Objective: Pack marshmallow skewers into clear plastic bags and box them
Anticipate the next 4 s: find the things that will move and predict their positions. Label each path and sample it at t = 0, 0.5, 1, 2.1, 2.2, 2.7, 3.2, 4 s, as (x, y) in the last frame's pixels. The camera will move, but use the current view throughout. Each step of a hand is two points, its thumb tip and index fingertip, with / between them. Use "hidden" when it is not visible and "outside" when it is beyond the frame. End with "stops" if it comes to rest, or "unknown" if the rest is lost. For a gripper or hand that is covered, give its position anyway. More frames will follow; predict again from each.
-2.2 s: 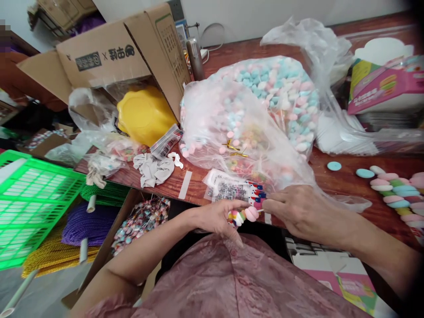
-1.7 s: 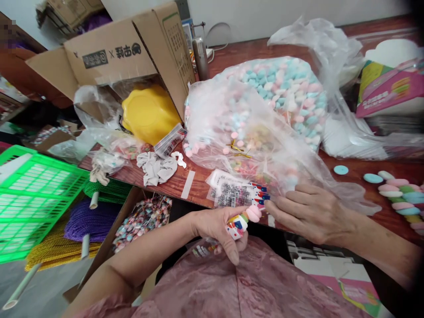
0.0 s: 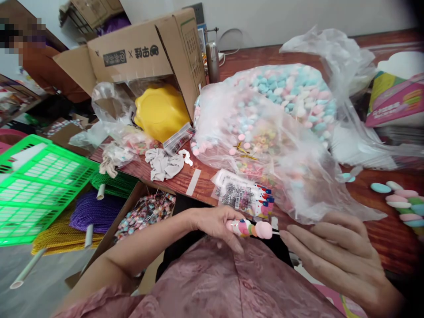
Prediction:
marshmallow skewer with pink and white pieces: (248, 229) (257, 215) (253, 214) (240, 224) (241, 222) (241, 220) (243, 225) (234, 226)
clear printed skewer bag: (232, 227) (231, 208) (229, 211) (230, 216) (230, 216) (232, 222) (237, 226) (232, 226)
left hand: (245, 259)/(243, 238) (234, 210)/(229, 212) (240, 215)/(230, 216) (234, 222)/(228, 217) (242, 229)/(230, 220) (249, 244)/(237, 226) (257, 252)/(251, 232) (249, 247)/(239, 234)

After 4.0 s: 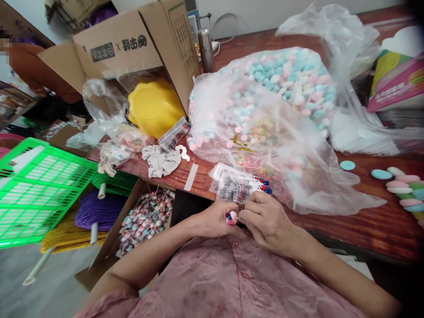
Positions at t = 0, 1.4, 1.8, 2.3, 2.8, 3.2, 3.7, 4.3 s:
marshmallow skewer with pink and white pieces: (231, 218) (219, 203) (215, 208) (209, 220) (207, 235) (205, 224) (202, 212) (198, 199)
clear printed skewer bag: (229, 218) (219, 202) (215, 208) (209, 222) (205, 236) (203, 225) (201, 212) (198, 199)
left hand: (246, 238)/(236, 226) (222, 188)/(231, 190) (219, 193)/(221, 209) (211, 196)/(216, 202) (228, 221)/(218, 230) (230, 216)/(228, 224) (230, 209)/(227, 219) (207, 181)/(209, 192)
right hand: (246, 216)/(244, 226) (233, 197)/(231, 184) (223, 193)/(224, 202) (216, 190)/(207, 189) (234, 217)/(230, 218) (236, 206)/(235, 214) (236, 201)/(238, 210) (243, 146)/(245, 147)

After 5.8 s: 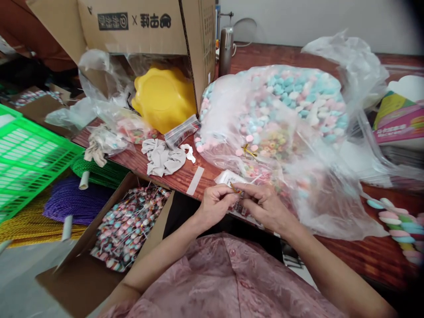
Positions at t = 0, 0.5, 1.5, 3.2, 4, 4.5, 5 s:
marshmallow skewer with pink and white pieces: (233, 201) (240, 207) (223, 231) (255, 218) hidden hidden hidden
clear printed skewer bag: (233, 201) (240, 207) (223, 231) (255, 219) hidden hidden hidden
gold twist tie: (235, 186) (240, 186) (243, 225) (256, 179) (188, 195) hidden hidden
left hand: (238, 194)/(236, 204) (246, 193)/(245, 202) (247, 241)/(240, 236) (262, 201)/(252, 167) (176, 198)/(181, 195) (241, 223)/(248, 214) (261, 226)/(268, 226)
right hand: (246, 200)/(232, 192) (243, 198)/(244, 200) (260, 239)/(243, 236) (264, 187)/(257, 189) (223, 205)/(221, 204) (312, 214)/(311, 216) unknown

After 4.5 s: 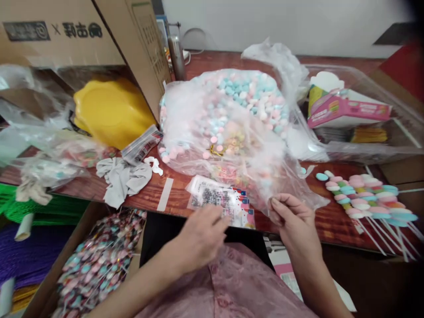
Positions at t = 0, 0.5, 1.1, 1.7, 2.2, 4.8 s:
left hand: (215, 228)/(220, 217) (235, 224)/(241, 223) (223, 205)/(229, 205) (219, 203)/(220, 213) (219, 208)/(222, 211) (215, 203)/(212, 206)

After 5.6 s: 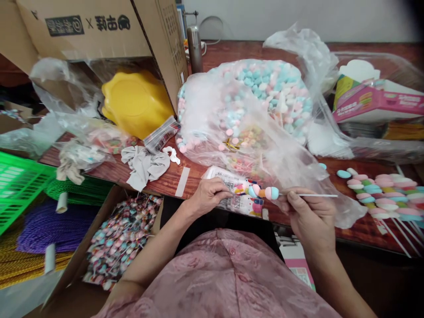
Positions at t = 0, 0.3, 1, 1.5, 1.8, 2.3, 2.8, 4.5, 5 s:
marshmallow skewer with blue, pink and orange pieces: (258, 191) (255, 188) (236, 190) (224, 200) (229, 194) (235, 193) (234, 192) (235, 185) (234, 176)
clear printed skewer bag: (227, 185) (228, 184) (218, 200) (212, 202) (216, 203) (219, 200) (218, 198) (199, 180) (204, 147)
left hand: (232, 194)/(232, 198) (236, 194)/(234, 188) (230, 202)/(217, 201) (235, 214)/(218, 206) (243, 218)/(228, 207) (241, 210)/(223, 201) (241, 208)/(224, 201) (221, 186)/(230, 179) (234, 192)/(249, 181)
right hand: (287, 194)/(284, 193) (287, 189)/(282, 188) (256, 175)/(255, 178) (243, 200)/(238, 203) (248, 184)/(246, 187) (252, 181)/(253, 189) (252, 182)/(255, 192) (271, 194)/(270, 174) (239, 187)/(242, 200)

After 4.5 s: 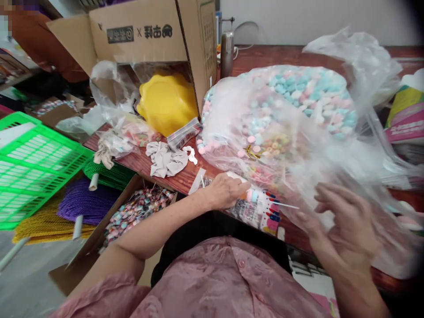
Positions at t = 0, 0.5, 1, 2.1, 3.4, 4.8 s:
marshmallow skewer with blue, pink and orange pieces: (250, 195) (252, 186) (232, 189) (231, 181) (230, 185) (226, 185)
clear printed skewer bag: (213, 184) (224, 153) (205, 154) (205, 164) (214, 167) (214, 177)
left hand: (235, 194)/(246, 189) (250, 203)/(269, 195) (211, 161)/(229, 152) (204, 149)/(213, 168) (220, 161)/(228, 176) (215, 160)/(215, 175)
right hand: (292, 213)/(294, 191) (256, 199)/(257, 213) (248, 203)/(253, 222) (252, 196)/(245, 190) (237, 197)/(240, 213) (245, 198)/(244, 205)

